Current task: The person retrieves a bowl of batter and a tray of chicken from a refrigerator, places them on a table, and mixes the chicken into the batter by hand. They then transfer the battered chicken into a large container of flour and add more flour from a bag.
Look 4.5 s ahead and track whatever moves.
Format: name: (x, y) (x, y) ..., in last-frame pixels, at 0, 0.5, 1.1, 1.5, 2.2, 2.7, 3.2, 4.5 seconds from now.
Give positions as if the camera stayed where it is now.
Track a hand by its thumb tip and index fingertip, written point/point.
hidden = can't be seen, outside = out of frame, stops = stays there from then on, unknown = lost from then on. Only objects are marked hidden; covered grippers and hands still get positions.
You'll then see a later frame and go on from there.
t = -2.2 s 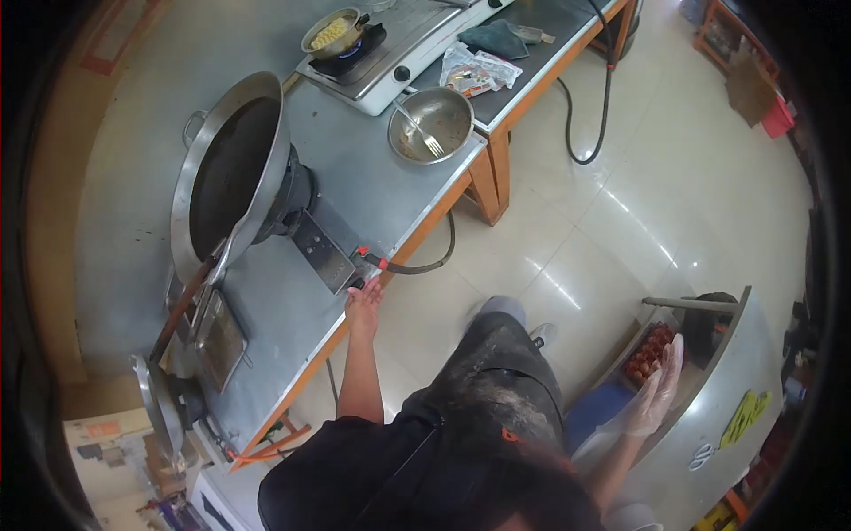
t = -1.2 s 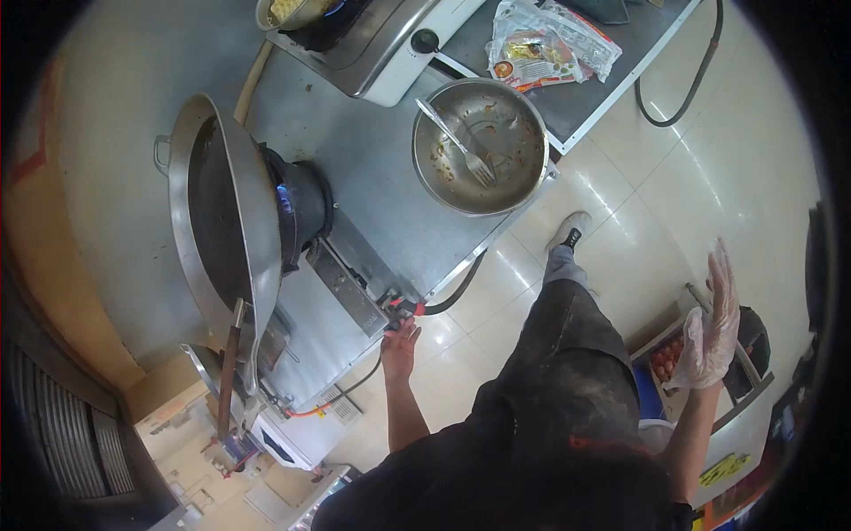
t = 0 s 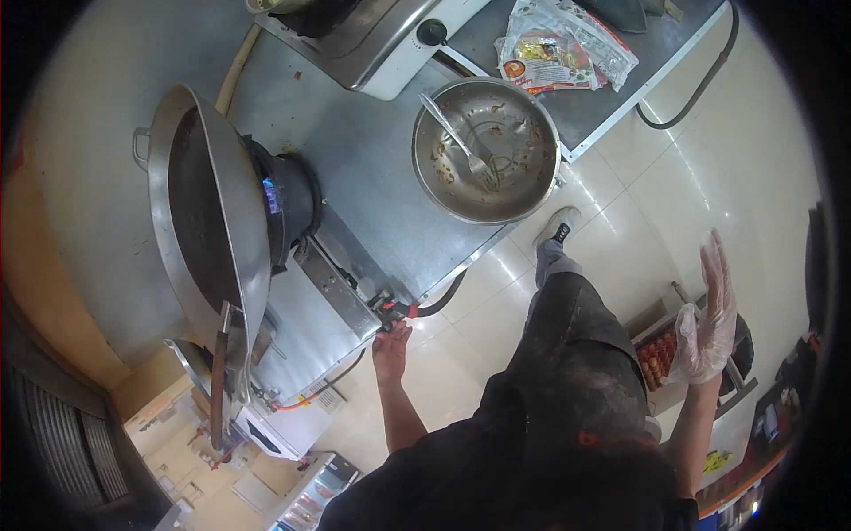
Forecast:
large rectangular metal flour pan: hidden hidden (668, 504) (668, 504) (575, 489) (581, 477) (577, 468) (591, 473)
left hand: (389, 330)/(396, 325) (387, 330)/(396, 325) (467, 295)/(468, 290) (610, 357)/(610, 344) (628, 466)/(627, 457) (604, 461)/(602, 452) (597, 457)/(594, 448) (618, 463)/(615, 454)
right hand: (685, 307)/(706, 246) (683, 312)/(704, 252) (661, 449)/(696, 433) outside (564, 475)/(567, 471) (557, 470)/(559, 467) (586, 464)/(588, 462) outside

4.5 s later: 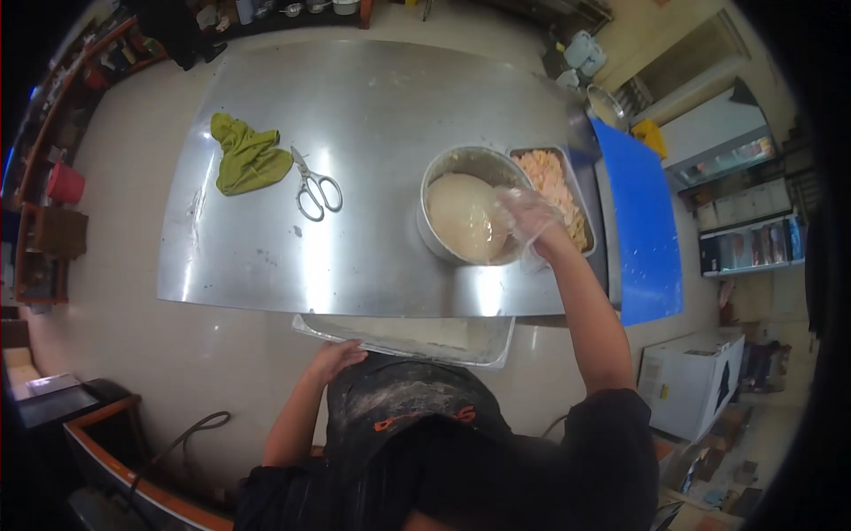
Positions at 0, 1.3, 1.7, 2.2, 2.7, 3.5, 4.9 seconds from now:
large rectangular metal flour pan: (403, 336) (422, 338) (410, 344) (406, 335) stops
left hand: (355, 340)/(358, 343) (337, 323)/(339, 322) (351, 337)/(351, 336) (321, 348)/(330, 353) (295, 386)/(298, 381) (308, 383)/(309, 379) (343, 406)/(337, 402)
right hand: (503, 206)/(512, 188) (554, 216)/(557, 204) (493, 342)/(481, 337) (434, 308)/(430, 298) (444, 324)/(444, 314) (502, 208)/(510, 189) (569, 262)/(581, 250)

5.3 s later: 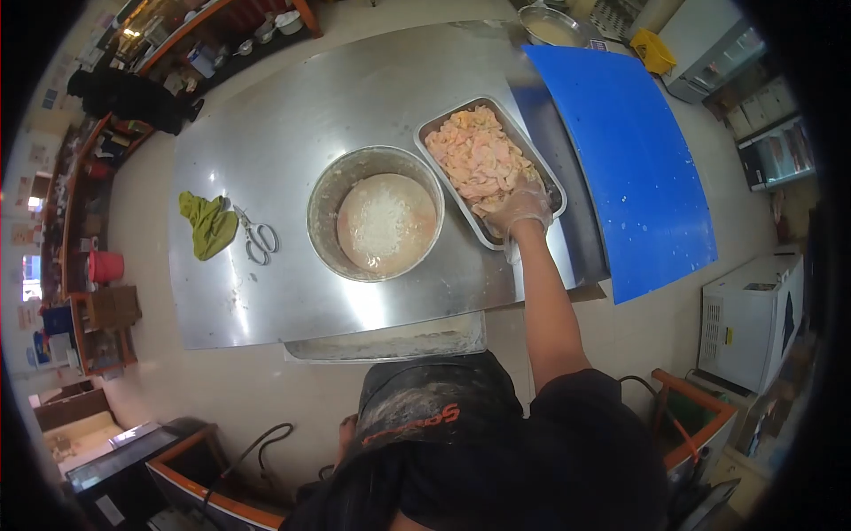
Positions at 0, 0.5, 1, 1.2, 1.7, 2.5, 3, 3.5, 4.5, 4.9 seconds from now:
handful of raw chicken pieces: (512, 202) (529, 182) (510, 212) (514, 206) (512, 211) (498, 136) (410, 160) (388, 228) stops
left hand: (355, 415)/(358, 416) (346, 405)/(349, 402) (339, 402)/(343, 400) (345, 396)/(349, 393) (332, 399)/(335, 394) (328, 396)/(332, 395) unknown
right hand: (496, 215)/(525, 176) (522, 191)/(523, 171) (488, 204)/(514, 174) (501, 195)/(520, 179) (497, 221)/(508, 174) (457, 156)/(461, 122) (381, 188)/(364, 165) (362, 208)/(351, 191) (468, 219)/(479, 206) (473, 221)/(467, 189)

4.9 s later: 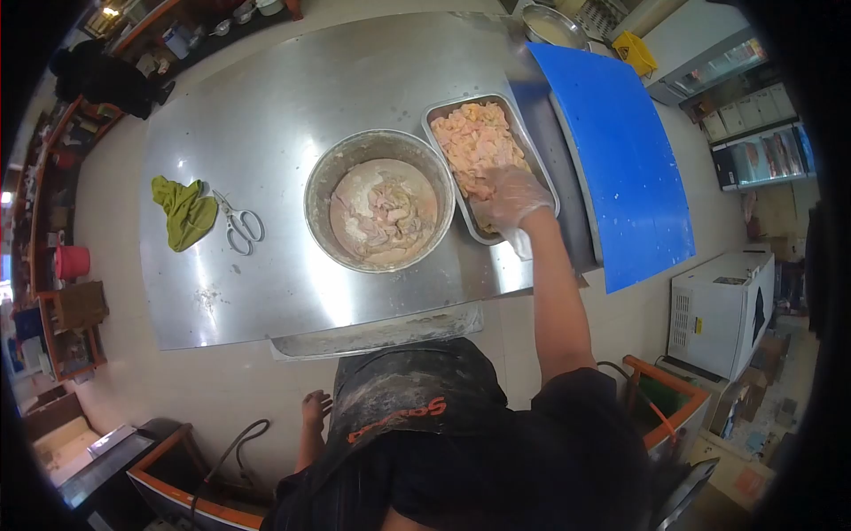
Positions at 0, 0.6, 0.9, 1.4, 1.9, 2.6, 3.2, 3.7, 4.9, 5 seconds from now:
large rectangular metal flour pan: (379, 333) (379, 333) (379, 333) (379, 333) (379, 333) (379, 333) (379, 333) (379, 333) (356, 326) (353, 325)
handful of raw chicken pieces: (492, 192) (511, 187) (538, 131) (374, 215) (374, 215) (374, 215) (374, 215) (374, 215) hidden hidden
bunch of raw chicken pieces: hidden hidden hidden hidden (491, 191) (482, 203) (493, 213) (455, 156) (382, 212) (382, 212)
left hand: (321, 395)/(322, 390) (319, 389)/(322, 386) (329, 397)/(331, 394) (315, 393)/(317, 389) (335, 402)/(341, 400) (331, 396)/(331, 391) (327, 396)/(331, 394) (323, 394)/(325, 391) (304, 344)/(305, 340) (303, 342)/(304, 337)
right hand: (488, 213)/(480, 181) (494, 198)/(496, 172) (509, 151)/(501, 103) (398, 194)/(367, 172) (499, 205)/(495, 187) (472, 219)/(489, 181) (498, 214)/(492, 195) (513, 152)/(513, 109) (472, 216)/(473, 211) (490, 206)/(486, 202)

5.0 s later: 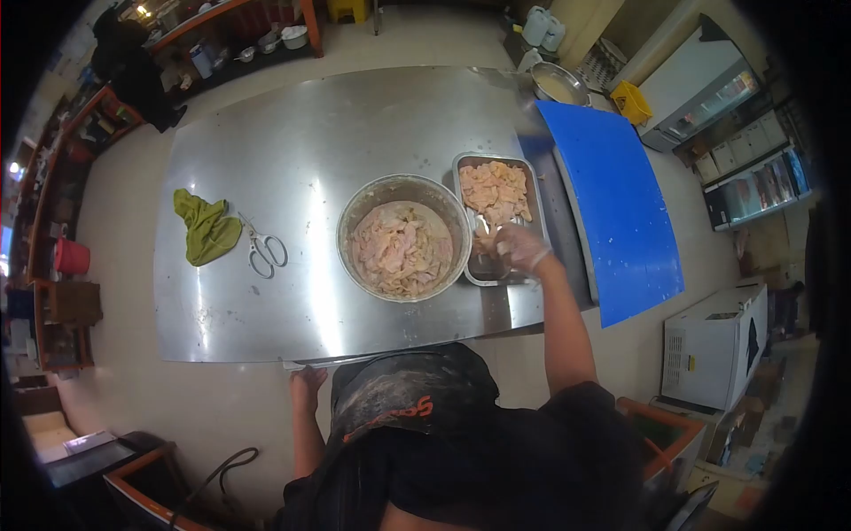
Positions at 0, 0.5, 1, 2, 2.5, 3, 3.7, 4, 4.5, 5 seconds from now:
large rectangular metal flour pan: (359, 357) (338, 365) (338, 365) hidden hidden hidden hidden hidden hidden hidden
round metal batter pot: (404, 238) (404, 238) (404, 238) (406, 236) (402, 243) (404, 249) (403, 259) (398, 275) (391, 277) (389, 269)
bunch of raw chicken pieces: (400, 250) (400, 250) (400, 250) (391, 245) (373, 249) (402, 268) (399, 276) (403, 293) (398, 287) (394, 277)
left hand: (311, 369)/(311, 365) (309, 398)/(300, 394) (272, 372)/(264, 364) (351, 282)/(339, 260) (346, 280)/(333, 247) (343, 283)/(331, 255) (336, 288)/(328, 262) (326, 289)/(321, 263) (321, 302)/(319, 270) (318, 302)/(317, 269)
right hand: (499, 248)/(495, 244) (474, 250)/(487, 231) (469, 258)/(474, 241) (389, 267)/(391, 216) (371, 267)/(360, 224) (376, 255)/(374, 219) (361, 242)/(375, 238) (367, 274)/(389, 262) (383, 305)/(390, 276) (358, 293)/(363, 277)

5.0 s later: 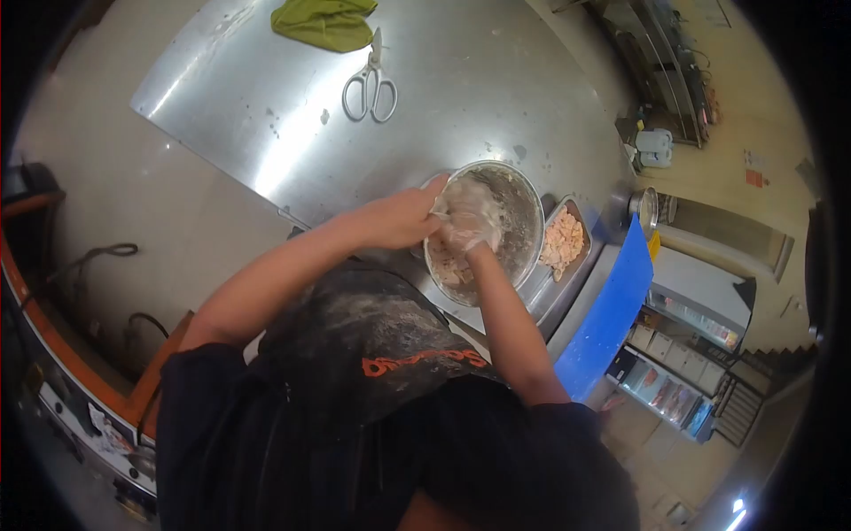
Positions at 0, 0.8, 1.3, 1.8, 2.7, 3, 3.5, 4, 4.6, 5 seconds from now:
round metal batter pot: (484, 234) (477, 242) (472, 252) (466, 250) (467, 246) (465, 231) (466, 232) (460, 234) (475, 198) (472, 185)
bunch of raw chicken pieces: (465, 234) (459, 243) (448, 249) (430, 259) (430, 255) (475, 229) (441, 234) (420, 230) (447, 199) (453, 192)
left hand: (432, 219)/(449, 184) (435, 229)/(456, 194) (422, 229)/(449, 194) (420, 239)/(441, 200) (407, 242)/(433, 199) (411, 226)/(436, 178) (412, 218)/(437, 169) (407, 214)/(436, 172) (401, 196)/(419, 147) (407, 194)/(411, 150)
right hand: (436, 224)/(444, 210) (464, 221)/(459, 206) (421, 249)/(448, 224) (404, 265)/(410, 227) (426, 238)/(421, 233) (500, 254)/(498, 227) (443, 193)/(454, 193) (416, 233)/(435, 218) (458, 211)/(456, 172) (481, 209)/(480, 181)

